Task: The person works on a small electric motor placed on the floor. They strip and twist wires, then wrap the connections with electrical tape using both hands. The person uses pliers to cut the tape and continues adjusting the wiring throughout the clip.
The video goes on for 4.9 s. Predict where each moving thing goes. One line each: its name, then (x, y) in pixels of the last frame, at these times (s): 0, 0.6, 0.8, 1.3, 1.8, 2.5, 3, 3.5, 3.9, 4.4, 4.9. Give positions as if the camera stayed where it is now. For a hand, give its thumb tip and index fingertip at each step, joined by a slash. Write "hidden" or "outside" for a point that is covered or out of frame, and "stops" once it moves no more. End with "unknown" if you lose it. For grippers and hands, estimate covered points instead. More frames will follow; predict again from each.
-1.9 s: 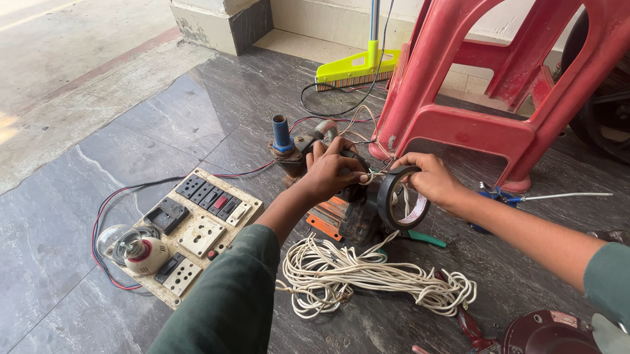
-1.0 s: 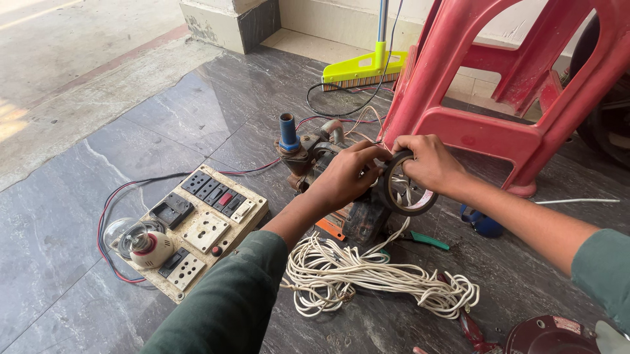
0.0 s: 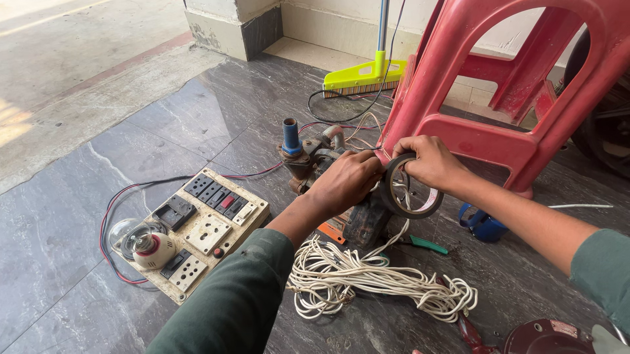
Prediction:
black electrical tape roll: (412, 186) (426, 189) (427, 186) (423, 189) (428, 197) (392, 186) (402, 180) (396, 172) (394, 156) (393, 150) (390, 150)
spliced motor wires: (379, 179) (387, 177) (388, 179) (390, 178) (385, 169) (378, 159) (381, 165) (380, 180) (368, 181) stops
left hand: (378, 178)/(379, 172) (396, 181)/(396, 170) (390, 174)/(398, 166) (388, 181)/(391, 176) (397, 196)/(398, 176) (376, 161)/(360, 156) (383, 165)/(370, 163) (377, 170)/(372, 167) (344, 176)/(358, 168) (365, 190)/(358, 180) (368, 187)/(364, 169)
right hand: (405, 165)/(399, 162) (419, 166)/(409, 163) (424, 165)/(412, 161) (411, 168)/(404, 166) (416, 175)/(400, 171) (383, 157)/(378, 184) (392, 159)/(385, 175) (393, 177)/(385, 171) (387, 184)/(382, 162) (387, 180)/(385, 162) (384, 185)/(381, 167)

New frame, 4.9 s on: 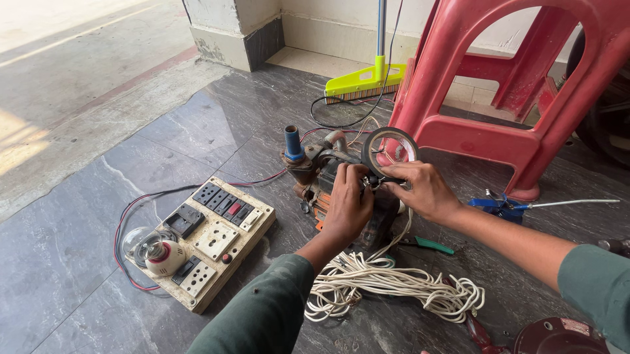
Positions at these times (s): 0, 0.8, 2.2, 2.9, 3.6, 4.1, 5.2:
black electrical tape roll: (390, 152) (397, 158) (392, 199) (382, 172) (378, 149) (399, 184) (392, 168)
left hand: (369, 189)/(365, 172) (377, 185)/(374, 179) (371, 184)/(378, 179) (367, 184)/(375, 180) (370, 179)/(375, 171) (381, 180)/(373, 171) (373, 189)/(371, 183)
right hand: (386, 187)/(382, 169) (392, 188)/(388, 171) (390, 207)/(392, 203) (384, 133)/(379, 142) (375, 148)/(384, 126) (394, 206)/(396, 204) (381, 150)/(377, 161)

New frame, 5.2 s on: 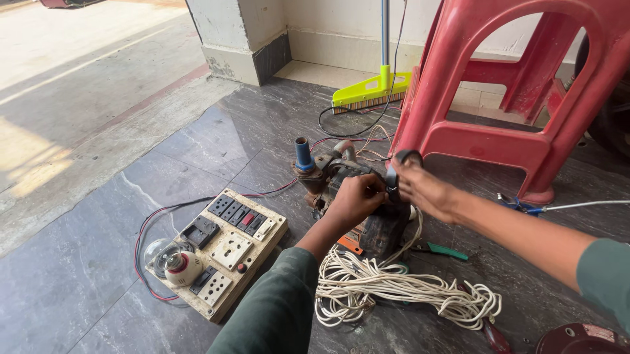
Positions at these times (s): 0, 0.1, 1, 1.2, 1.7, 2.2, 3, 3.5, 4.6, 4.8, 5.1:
black electrical tape roll: (402, 174) (406, 196) (408, 212) (384, 165) (408, 215) (404, 217) (412, 231) (418, 234) (408, 232) (405, 210) (392, 174)
spliced motor wires: (383, 191) (384, 189) (382, 187) (392, 191) (395, 190) (385, 190) (399, 192) (397, 193) (398, 194) (383, 194) (388, 200)
right hand: (390, 157)/(386, 168) (389, 193)/(389, 181) (404, 206)/(400, 214) (391, 144)/(377, 155) (399, 228)/(400, 235) (398, 200)/(384, 203) (402, 214)/(403, 230) (409, 206)/(399, 225) (391, 229)/(393, 244) (400, 180)/(388, 196) (394, 139)/(390, 153)

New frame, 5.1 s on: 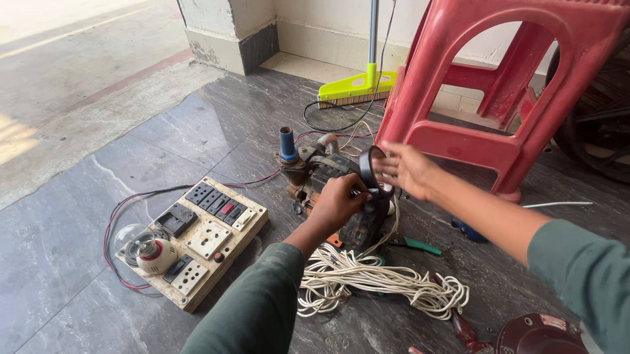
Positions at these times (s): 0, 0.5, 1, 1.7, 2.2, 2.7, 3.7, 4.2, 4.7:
black electrical tape roll: (373, 169) (391, 219) (375, 159) (384, 211) (375, 162) (390, 211) (388, 236) (386, 168) (378, 171)
spliced motor wires: (368, 194) (373, 188) (370, 193) (374, 188) (370, 194) (371, 188) (378, 188) (353, 176) (361, 185)
left hand: (367, 198)/(362, 193) (369, 194)/(364, 191) (367, 196)/(360, 190) (372, 188)/(364, 188) (362, 200)/(362, 192) (360, 197)/(362, 190) (365, 192)/(366, 190) (348, 176)/(343, 167) (364, 192)/(353, 165)
right hand: (377, 135)/(372, 148) (384, 215)/(385, 199) (383, 126)/(380, 133) (374, 213)/(387, 190) (384, 135)/(374, 156) (373, 229)/(378, 224) (369, 229)/(371, 235) (410, 136)/(370, 168) (379, 166)/(373, 162)

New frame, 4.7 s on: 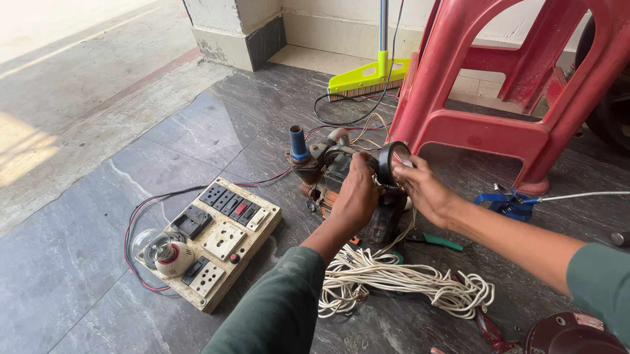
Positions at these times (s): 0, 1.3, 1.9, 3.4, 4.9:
black electrical tape roll: (395, 165) (374, 151) (387, 157) (409, 203) (400, 173)
spliced motor wires: (377, 181) (375, 185) (374, 189) (387, 188) (386, 191)
left hand: (381, 188)/(368, 160) (370, 197)/(369, 178) (372, 199)/(371, 181) (386, 196)/(382, 186) (390, 196)/(378, 190)
right hand: (395, 160)/(389, 156) (399, 174)/(408, 154) (405, 194)/(393, 177) (402, 214)/(393, 218) (402, 193)/(394, 188)

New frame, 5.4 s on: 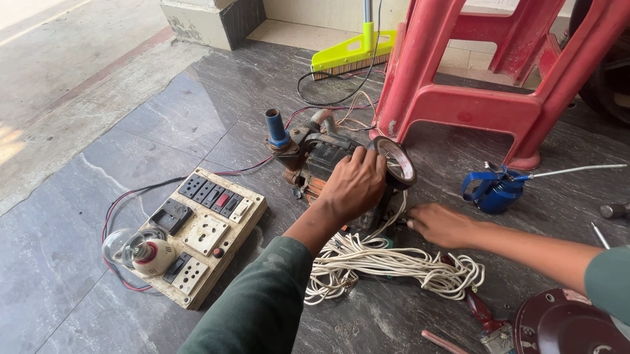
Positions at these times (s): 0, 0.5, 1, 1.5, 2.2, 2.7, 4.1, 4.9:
black electrical tape roll: (393, 162) (393, 160) (396, 161) (404, 167) (401, 167) (401, 153) (395, 176) (393, 174)
green-handled wire stripper pliers: (408, 220) (425, 241) (444, 138) (397, 117) (416, 142) (427, 114) (424, 146) (433, 145)
left hand: (376, 175)/(374, 168) (381, 172)/(376, 160) (374, 167)/(372, 160) (373, 169)/(372, 151) (374, 162)/(372, 150) (383, 151)/(377, 139) (385, 155)/(385, 146) (379, 150)/(378, 148)
right hand: (407, 224)/(414, 220) (417, 246)/(422, 227) (444, 148)/(438, 143) (424, 115)/(404, 113) (409, 176)/(390, 137) (424, 133)/(404, 96) (435, 152)/(429, 140) (442, 171)/(427, 144)

